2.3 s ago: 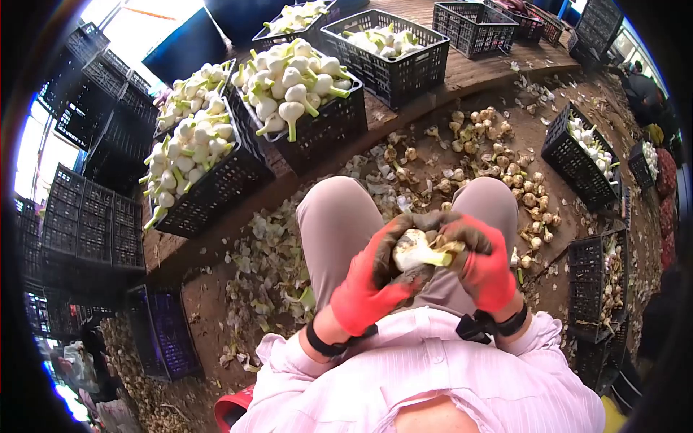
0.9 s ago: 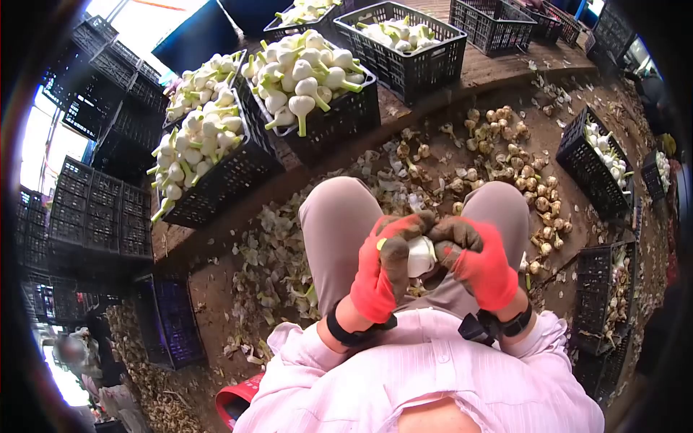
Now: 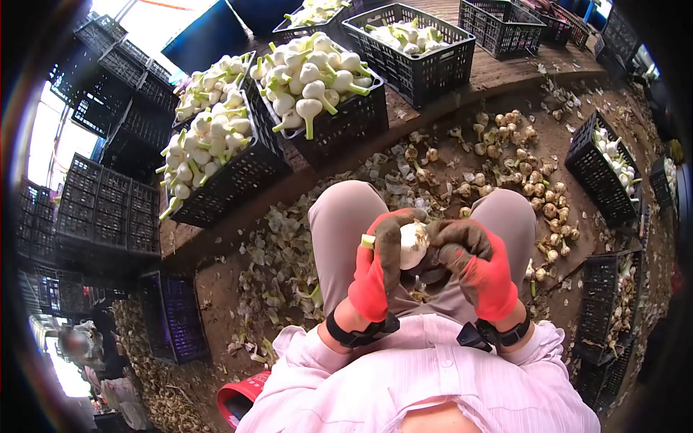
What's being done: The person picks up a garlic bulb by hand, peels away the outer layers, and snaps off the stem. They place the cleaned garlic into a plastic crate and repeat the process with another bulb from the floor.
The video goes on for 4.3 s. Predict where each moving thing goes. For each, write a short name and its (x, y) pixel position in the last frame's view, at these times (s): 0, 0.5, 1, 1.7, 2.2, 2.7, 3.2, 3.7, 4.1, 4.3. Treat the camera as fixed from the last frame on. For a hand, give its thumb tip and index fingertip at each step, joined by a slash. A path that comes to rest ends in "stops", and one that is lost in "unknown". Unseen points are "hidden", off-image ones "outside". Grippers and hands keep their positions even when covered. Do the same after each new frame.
garlic bulb with green stem: (409, 246) (430, 249) (429, 214) hidden hidden hidden hidden hidden hidden hidden
garlic bulb with long green stem: hidden hidden hidden (470, 208) (487, 151) (505, 206) (444, 273) (428, 274) (432, 280) (433, 267)
left hand: (384, 228)/(416, 218) (417, 240)/(430, 215) (419, 193)/(428, 167) (420, 15)/(429, 23) (491, 147)/(491, 116) (493, 235)/(513, 167) (456, 285)/(444, 226) (448, 302)/(416, 228) (437, 305)/(439, 242) (432, 270)/(434, 238)
right hand: (443, 259)/(439, 246) (456, 255)/(447, 234) (467, 232)/(465, 216) (488, 220)/(486, 209) (501, 153)/(488, 155) (521, 198)/(503, 194) (472, 257)/(466, 233) (464, 276)/(453, 245) (464, 271)/(472, 248) (458, 287)/(461, 245)

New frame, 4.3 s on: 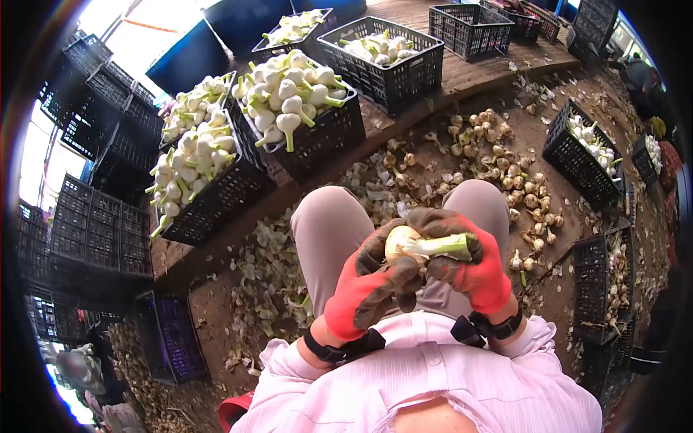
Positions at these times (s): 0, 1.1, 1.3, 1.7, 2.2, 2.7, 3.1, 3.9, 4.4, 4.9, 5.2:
garlic bulb with long green stem: (405, 246) (373, 249) (384, 270) (381, 261) (364, 280) (412, 169) (434, 97) (469, 92) (417, 61) hidden hidden
garlic bulb with short stem: (444, 190) (444, 190) (444, 190) (444, 190) (444, 190) (444, 190) (444, 190) (444, 190) (444, 190) (447, 157) (445, 111)
left hand: (404, 248)/(407, 223) (348, 226)/(385, 210) (406, 279)/(400, 219) (373, 249)/(379, 223) (369, 302)/(375, 242) (402, 163)/(423, 156) (416, 85)/(434, 83) (457, 74)/(467, 85) (405, 37)/(424, 52) (444, 102)/(433, 101) (461, 146)/(436, 98)
right hand: (433, 264)/(430, 224) (440, 230)/(428, 214) (410, 263)/(405, 242) (409, 269)/(408, 246) (388, 280)/(389, 253) (450, 171)/(449, 156) (473, 126)/(472, 115) (487, 112)/(486, 107) (486, 178)/(481, 172) (445, 161)/(446, 155) (468, 105)/(452, 109)

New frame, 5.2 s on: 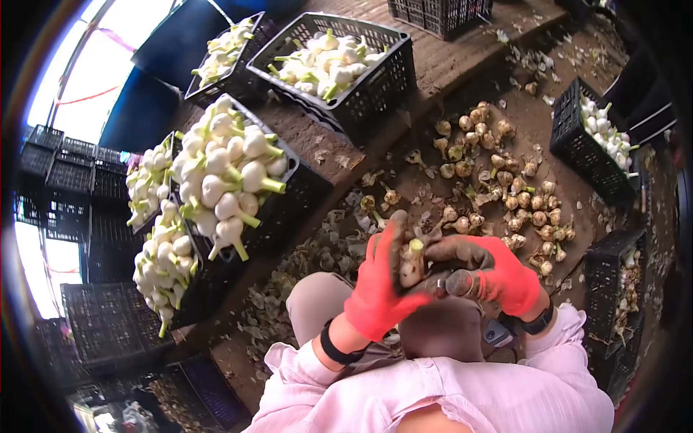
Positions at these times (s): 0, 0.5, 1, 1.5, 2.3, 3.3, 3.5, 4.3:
garlic bulb with short stem: (412, 265) (371, 413) (364, 431) (368, 403) (359, 388) (355, 401) (351, 387) (337, 399)
left hand: (439, 295)/(400, 218) outside/(376, 371) outside/(369, 397) (385, 432)/(344, 385) (361, 407)/(354, 359) (324, 398)/(347, 358) (323, 389)/(346, 355) (301, 395)/(333, 362)
right hand: (446, 280)/(426, 249) (393, 429)/(386, 409) outside/(377, 424) (400, 399)/(393, 385) (385, 408)/(386, 397) (368, 413)/(366, 401) (392, 387)/(391, 373) (380, 400)/(377, 386)

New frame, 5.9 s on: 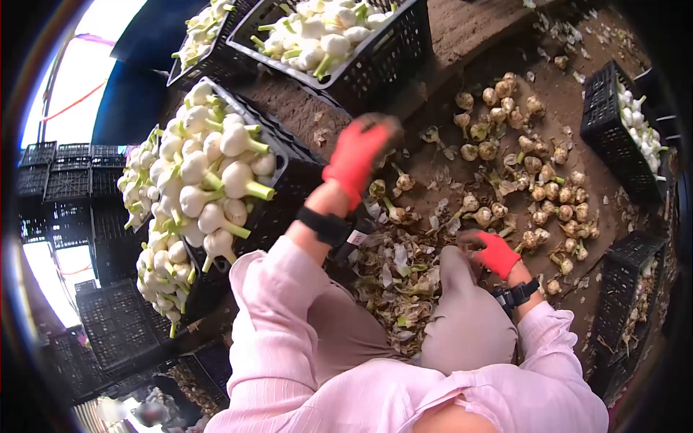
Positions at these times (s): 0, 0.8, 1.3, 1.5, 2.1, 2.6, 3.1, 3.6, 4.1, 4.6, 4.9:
garlic bulb with green stem: hidden (445, 364) outside outside outside outside outside outside outside outside outside
left hand: (385, 133)/(381, 123) (409, 357)/(394, 322) outside outside outside outside/(311, 432) outside/(310, 427) outside/(305, 429) outside/(312, 432) outside/(310, 415) outside/(276, 420)
right hand: (471, 253)/(465, 241) (457, 401)/(444, 313) outside outside outside outside outside outside outside outside outside

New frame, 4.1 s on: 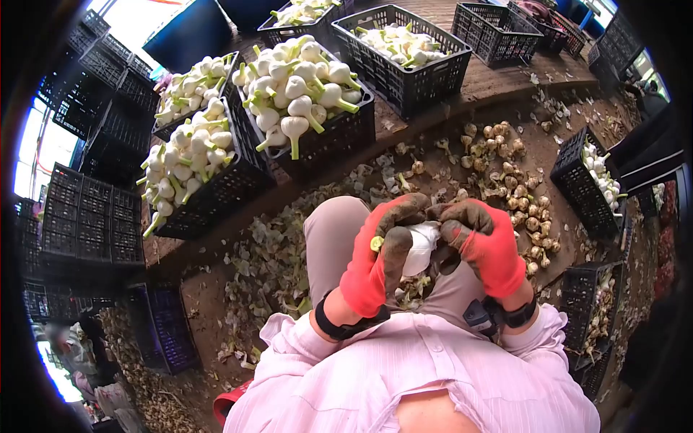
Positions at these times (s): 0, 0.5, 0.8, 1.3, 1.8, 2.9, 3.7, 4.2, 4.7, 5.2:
garlic bulb with green stem: (417, 248) (416, 239) (397, 226) (433, 172) (407, 77) hidden hidden hidden hidden hidden
garlic bulb with long green stem: hidden hidden hidden hidden hidden (487, 149) (477, 240) (467, 233) (436, 254) (435, 236)
left hand: (401, 235)/(412, 203) (396, 220)/(406, 195) (367, 186)/(402, 159) (398, 141)/(439, 139) (380, 53)/(411, 62) (494, 159)/(482, 126) (470, 245)/(482, 213) (464, 241)/(464, 203) (438, 265)/(452, 207) (417, 220)/(436, 197)
right hand: (445, 236)/(438, 227) (468, 212)/(468, 207) (467, 223)/(476, 179) (470, 187)/(459, 178) (497, 168)/(491, 161) (507, 149)/(495, 143) (502, 241)/(507, 222) (500, 248)/(497, 237) (457, 257)/(455, 236) (461, 246)/(455, 227)

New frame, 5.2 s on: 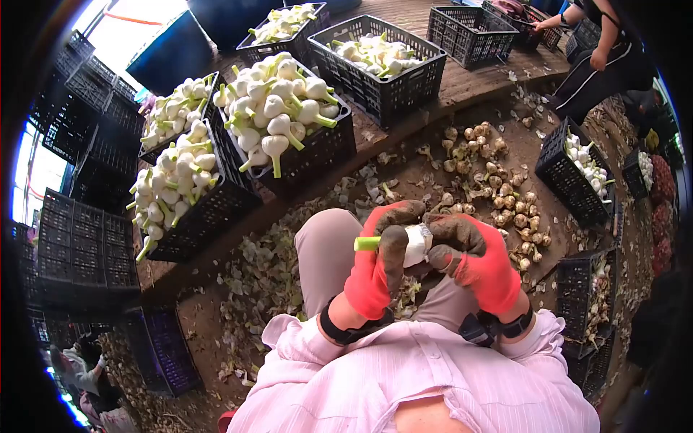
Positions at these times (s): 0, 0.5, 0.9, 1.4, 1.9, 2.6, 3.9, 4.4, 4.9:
garlic bulb with long green stem: (412, 245) (398, 242) (399, 255) (390, 246) (369, 249) (396, 219) hidden hidden hidden
garlic bulb with tan skin: hidden hidden hidden hidden hidden hidden hidden (467, 162) (452, 245)
left hand: (391, 231)/(412, 207) (378, 216)/(410, 226) (382, 250)/(402, 222) (388, 248)/(386, 209) (352, 235)/(367, 194) (383, 192)/(398, 181) (389, 172)/(388, 161) (467, 149)/(469, 138) (453, 271)/(450, 210)
right hand: (438, 252)/(432, 234) (427, 248)/(422, 230) (424, 249)/(415, 235) (422, 252)/(416, 235) (439, 219)/(434, 216) (403, 243)/(404, 231) (494, 188)/(484, 192) (486, 169)/(477, 157) (473, 250)/(463, 224)

